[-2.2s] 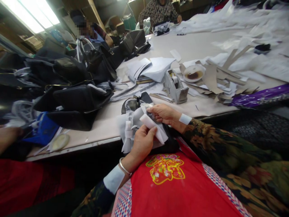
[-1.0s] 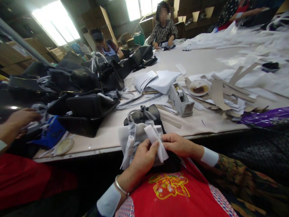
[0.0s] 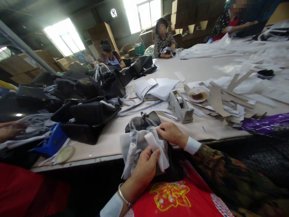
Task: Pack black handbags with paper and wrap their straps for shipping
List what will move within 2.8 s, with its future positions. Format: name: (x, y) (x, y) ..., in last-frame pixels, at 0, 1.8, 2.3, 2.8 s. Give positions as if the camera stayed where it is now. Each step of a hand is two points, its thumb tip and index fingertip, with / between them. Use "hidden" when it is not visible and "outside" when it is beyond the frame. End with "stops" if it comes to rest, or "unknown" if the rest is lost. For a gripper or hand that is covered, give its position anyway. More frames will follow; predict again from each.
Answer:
black handbag with white paper and wrapped straps: (145, 143) (143, 125) (144, 123) (143, 141)
right hand: (157, 129)/(160, 134) (161, 141)/(167, 149) stops

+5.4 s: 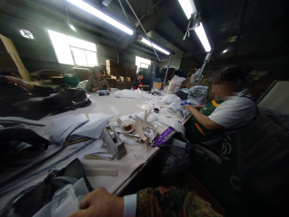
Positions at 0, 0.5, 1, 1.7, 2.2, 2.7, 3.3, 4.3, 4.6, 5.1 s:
black handbag with white paper and wrapped straps: (56, 193) outside outside outside outside outside outside outside outside outside
brown cardboard strip: (101, 173) (101, 173) (101, 173) (101, 173) (101, 173) (101, 173) (94, 175) (114, 186) (112, 184) (114, 174)
right hand: outside outside outside outside outside outside (101, 176)/(102, 176) (103, 181)/(107, 178) (103, 180)/(107, 178) (111, 172)/(111, 174)

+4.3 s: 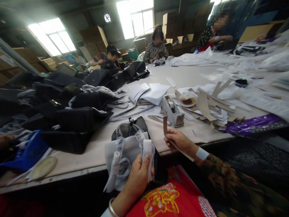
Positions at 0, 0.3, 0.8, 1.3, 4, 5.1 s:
black handbag with white paper and wrapped straps: (132, 154) (132, 154) (132, 153) (132, 154) hidden (127, 147)
white foam wrapping strip: (147, 154) (147, 153) (147, 153) (147, 154) hidden (153, 151)
brown cardboard strip: (174, 143) (172, 141) (174, 135) hidden hidden hidden
right hand: (165, 136)/(166, 135) (165, 135)/(166, 135) (172, 132)/(170, 134) (165, 133)/(165, 135) unknown

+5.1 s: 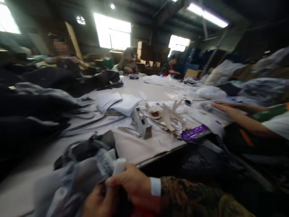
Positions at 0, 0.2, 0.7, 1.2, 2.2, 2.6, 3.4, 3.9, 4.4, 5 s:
black handbag with white paper and wrapped straps: (81, 175) (87, 186) (82, 186) (85, 184) (79, 190) stops
white foam wrapping strip: (118, 172) (119, 174) (116, 175) (111, 180) (99, 188) (99, 188) (105, 193) (107, 199) (105, 201) (103, 199)
left hand: (117, 173)/(116, 180) (117, 180)/(115, 184) (116, 182)/(116, 187) (112, 180)/(115, 182) (111, 184)/(113, 186) (108, 186)/(111, 187) (108, 188)/(111, 190) (109, 189)/(111, 194) unknown
right hand: (104, 184)/(109, 179) (107, 186)/(110, 183) (108, 181)/(111, 185) (128, 189)/(115, 189) (93, 196)/(98, 198) (108, 197)/(89, 199) (100, 190)/(96, 194) (95, 193)/(105, 190) (98, 200)/(102, 197) (110, 206)/(98, 200)

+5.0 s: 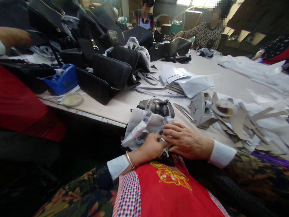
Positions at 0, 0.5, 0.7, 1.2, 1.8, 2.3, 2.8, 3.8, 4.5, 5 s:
black handbag with white paper and wrapped straps: (151, 127) (148, 126) (147, 127) (142, 126) (142, 126) (145, 125) (149, 125) (148, 126) (145, 125) (145, 125)
white foam wrapping strip: (163, 141) (165, 142) (168, 138) (168, 135) (168, 135) (170, 134) (168, 136) (168, 138) (169, 136) (167, 134)
left hand: (169, 142)/(167, 146) (169, 139)/(169, 144) (168, 136)/(167, 144) (171, 134)/(168, 138) (171, 134)/(168, 137) (167, 135)/(167, 138) (165, 137)/(167, 139) (165, 138)/(167, 137) (171, 137)/(170, 136) (170, 139)/(163, 131)
right hand: (169, 148)/(161, 139) (171, 142)/(166, 138) (191, 134)/(189, 125) (215, 110)/(214, 113) (212, 122)/(212, 126) (188, 134)/(186, 139) (168, 134)/(170, 141) (169, 139)/(169, 142) (175, 139)/(174, 145) (175, 140)/(170, 140)

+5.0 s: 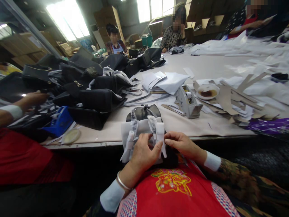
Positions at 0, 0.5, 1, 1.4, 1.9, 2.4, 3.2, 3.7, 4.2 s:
left hand: (161, 142)/(154, 136) (160, 134)/(158, 132) (158, 133)/(162, 127) (142, 134)/(143, 127) (123, 124)/(117, 119) (188, 100)/(184, 102) (183, 78)/(181, 78) (182, 91)/(182, 90) (183, 85)/(180, 86)
right hand: (164, 141)/(162, 142) (169, 135)/(167, 134) (159, 139)/(159, 128) (156, 138)/(158, 134) (170, 145)/(168, 142) (201, 118)/(197, 115) (189, 98)/(194, 98) (189, 98)/(194, 98) (192, 94)/(196, 98)

